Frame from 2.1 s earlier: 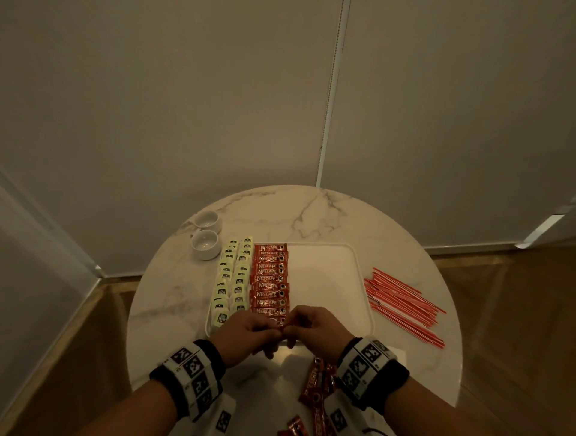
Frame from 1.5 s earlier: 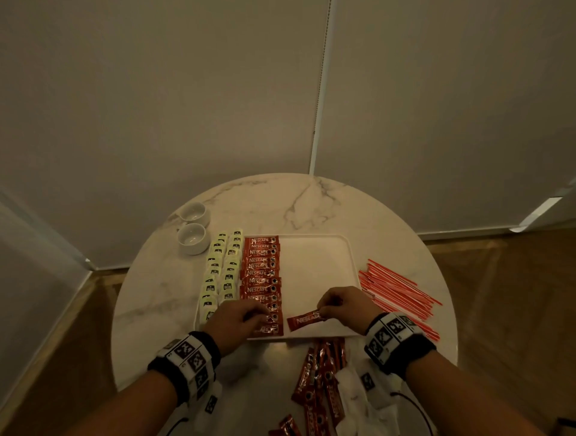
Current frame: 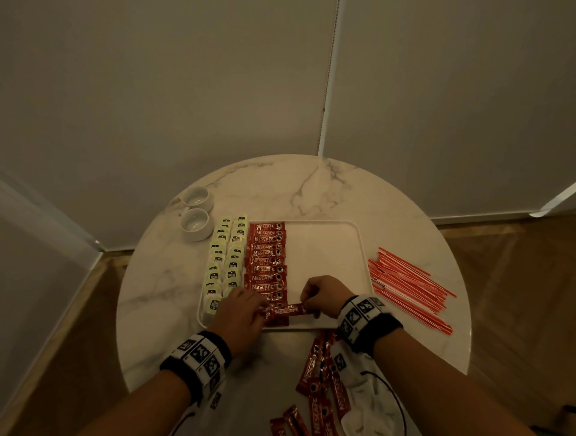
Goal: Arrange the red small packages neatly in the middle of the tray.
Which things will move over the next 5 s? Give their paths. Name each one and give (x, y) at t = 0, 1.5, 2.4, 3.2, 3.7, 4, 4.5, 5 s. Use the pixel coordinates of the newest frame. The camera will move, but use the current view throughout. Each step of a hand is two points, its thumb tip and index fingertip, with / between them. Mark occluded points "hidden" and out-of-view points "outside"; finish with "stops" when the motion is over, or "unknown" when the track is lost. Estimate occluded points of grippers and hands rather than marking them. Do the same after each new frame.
red Nescafe sachet: (286, 310) (270, 287) (264, 278) (263, 283) (265, 290) (264, 293) stops
left hand: (264, 310)/(269, 300) (267, 294)/(266, 292) (258, 275)/(258, 277) (245, 286)/(242, 286) (244, 303)/(255, 287) (250, 309)/(263, 290) stops
right hand: (308, 306)/(304, 302) (282, 283)/(287, 256) (271, 288)/(271, 284) (287, 282)/(283, 277) (290, 292)/(280, 291) (285, 294)/(277, 292) (290, 287)/(276, 291) (293, 284)/(284, 290)

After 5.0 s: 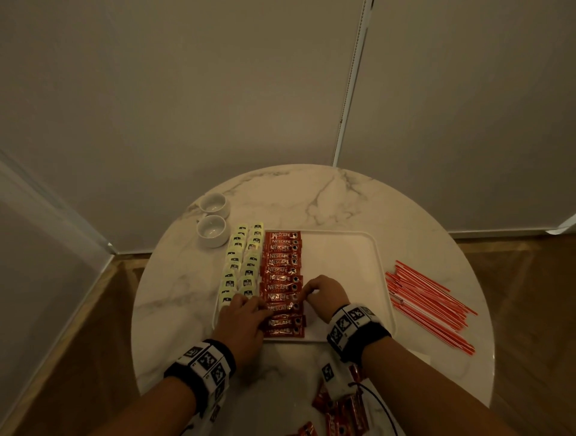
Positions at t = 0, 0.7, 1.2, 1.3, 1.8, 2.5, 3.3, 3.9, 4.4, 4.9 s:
red Nescafe sachet: hidden hidden (311, 340) (308, 331) (294, 310) (284, 281) (281, 287) stops
left hand: (265, 321)/(276, 300) (316, 373)/(314, 365) (312, 331)/(315, 350) (307, 323)/(314, 334) (288, 308)/(296, 306) (262, 284)/(266, 269) (263, 303)/(273, 283) (276, 304)/(279, 290) (273, 301)/(277, 289) (301, 348)/(305, 342)
right hand: (310, 295)/(300, 301) (335, 378)/(326, 358) (317, 337)/(316, 332) (313, 327)/(311, 326) (308, 302)/(308, 298) (311, 283)/(298, 280) (303, 282)/(291, 281) (313, 285)/(305, 282) (316, 298)/(305, 296) (325, 379)/(317, 359)

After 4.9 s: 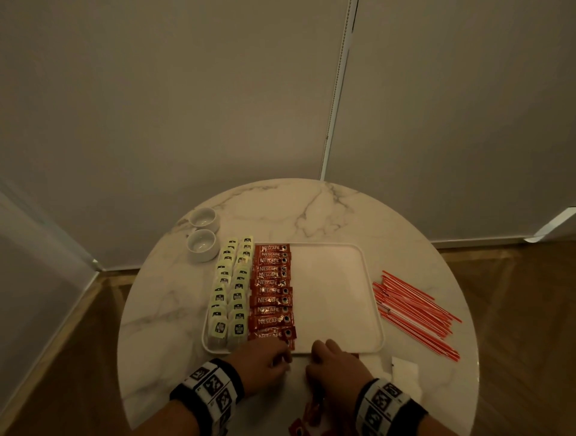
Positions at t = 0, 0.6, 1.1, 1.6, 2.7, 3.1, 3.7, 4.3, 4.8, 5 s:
red Nescafe sachet: hidden (297, 335) (278, 295) (271, 284) (272, 279) (273, 282) (272, 285) (272, 285) hidden hidden
red Nescafe sachet: hidden hidden hidden hidden hidden hidden hidden (306, 356) (305, 327) (304, 337)
left hand: (291, 361)/(295, 355) (295, 337)/(299, 336) (276, 278)/(273, 279) (272, 287)/(270, 275) (256, 288)/(261, 273) (261, 291)/(263, 273) (302, 375)/(302, 372) (301, 352)/(306, 345) (287, 312)/(287, 309) (293, 316)/(292, 314)
right hand: (316, 391)/(307, 371) (308, 330)/(302, 327) (276, 301)/(275, 293) (276, 272)/(272, 260) (288, 278)/(281, 275) (289, 275)/(289, 271) (315, 402)/(307, 378) (309, 349)/(309, 349) (312, 329)/(306, 335) (295, 342)/(293, 340)

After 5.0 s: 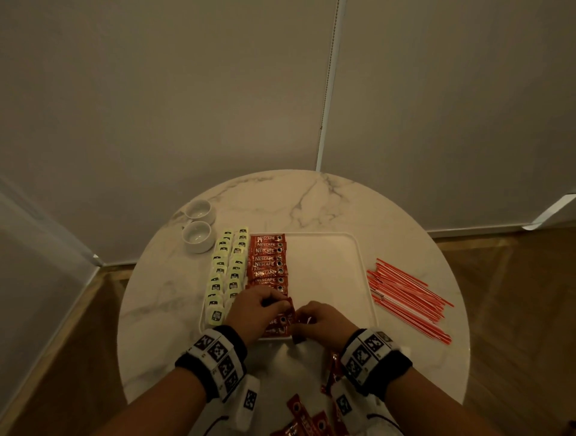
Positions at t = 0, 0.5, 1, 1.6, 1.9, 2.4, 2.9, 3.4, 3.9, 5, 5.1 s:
red Nescafe sachet: (293, 319) (295, 310) (295, 310) (299, 295) (311, 325) (310, 329) stops
red Nescafe sachet: hidden hidden hidden hidden hidden hidden hidden (319, 317) (309, 309) (305, 290) (304, 287)
left hand: (286, 302)/(286, 300) (290, 311)/(293, 310) (286, 309)/(290, 305) (265, 287)/(274, 278) (276, 307)/(286, 303) (296, 333)/(308, 322) (300, 341)/(309, 339) (314, 322)/(315, 316) (295, 310)/(289, 310) (295, 299)/(290, 293) (299, 301)/(295, 297)
right hand: (289, 327)/(287, 325) (298, 306)/(299, 305) (303, 308)/(299, 308) (320, 291)/(310, 288) (332, 319)/(323, 320) (321, 326)/(316, 320) (331, 367)/(321, 353) (322, 331)/(326, 329) (303, 317)/(309, 308) (299, 300)/(302, 303) (304, 295)/(305, 298)

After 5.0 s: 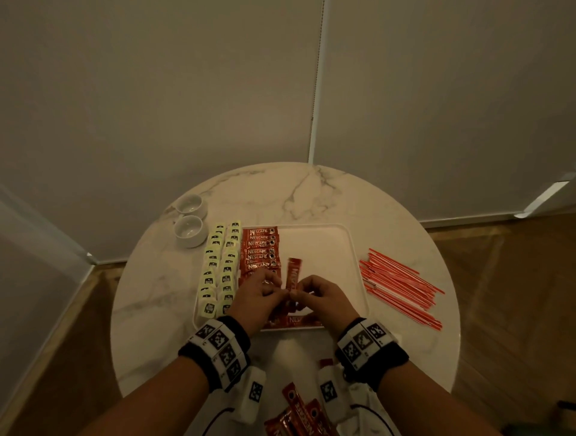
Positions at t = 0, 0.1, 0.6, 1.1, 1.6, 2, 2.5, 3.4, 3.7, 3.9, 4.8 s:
red Nescafe sachet: (300, 320) (300, 320) (300, 320) (300, 320) (315, 300) (301, 289) (324, 289) (308, 289) (302, 289) (299, 289) (294, 243)
red Nescafe sachet: (292, 279) (291, 276) (308, 277) (312, 286) (309, 261) (310, 250) (310, 250) (310, 250) (310, 250) (304, 254) (298, 222)
left hand: (287, 290)/(282, 284) (291, 291)/(287, 287) (283, 281)/(287, 277) (304, 313)/(308, 309) (313, 312)/(314, 295) (293, 306)/(293, 299) (260, 307)/(261, 294) (256, 316)/(251, 304) (258, 325)/(255, 313) (260, 321)/(255, 314) (261, 258)/(259, 258)
right hand: (291, 291)/(294, 293) (295, 286)/(297, 288) (314, 286)/(309, 282) (315, 296)/(310, 293) (317, 272)/(308, 272) (309, 279)/(304, 277) (274, 299)/(267, 281) (264, 285)/(265, 273) (280, 272)/(280, 262) (295, 299)/(300, 269) (292, 255)/(297, 236)

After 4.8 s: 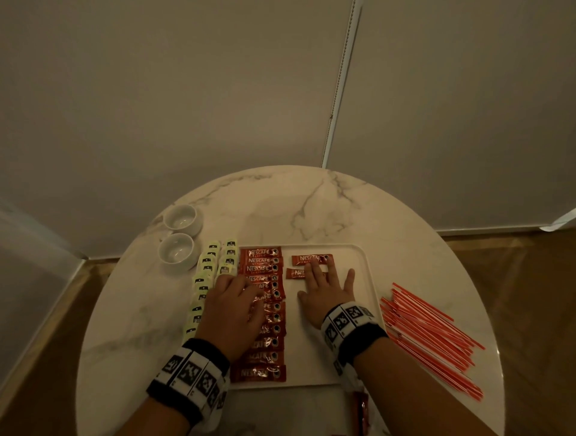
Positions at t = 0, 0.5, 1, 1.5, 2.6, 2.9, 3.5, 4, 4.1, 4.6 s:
red Nescafe sachet: (303, 273) (299, 264) (300, 264) (301, 261) stops
red Nescafe sachet: (312, 260) (305, 250) (302, 250) (301, 252) stops
red Nescafe sachet: (361, 414) (361, 414) (361, 414) (361, 414) (361, 414) (362, 410) (349, 358) (320, 316) (315, 300) (315, 281)
left hand: (263, 303)/(261, 297) (277, 291)/(279, 273) (305, 291)/(299, 270) (308, 287)/(300, 262) (304, 292)/(302, 269) (304, 354)/(307, 339) (347, 381)/(348, 375) (306, 313)/(309, 319) (296, 301)/(300, 298) (309, 316)/(309, 293)
right hand: (301, 291)/(308, 264) (309, 283)/(305, 250) (321, 282)/(313, 250) (320, 283)/(314, 249) (341, 302)/(327, 289) (369, 424)/(347, 408) (361, 369)/(362, 368) (341, 324)/(344, 318) (339, 310)/(340, 303) (338, 281)/(333, 272)

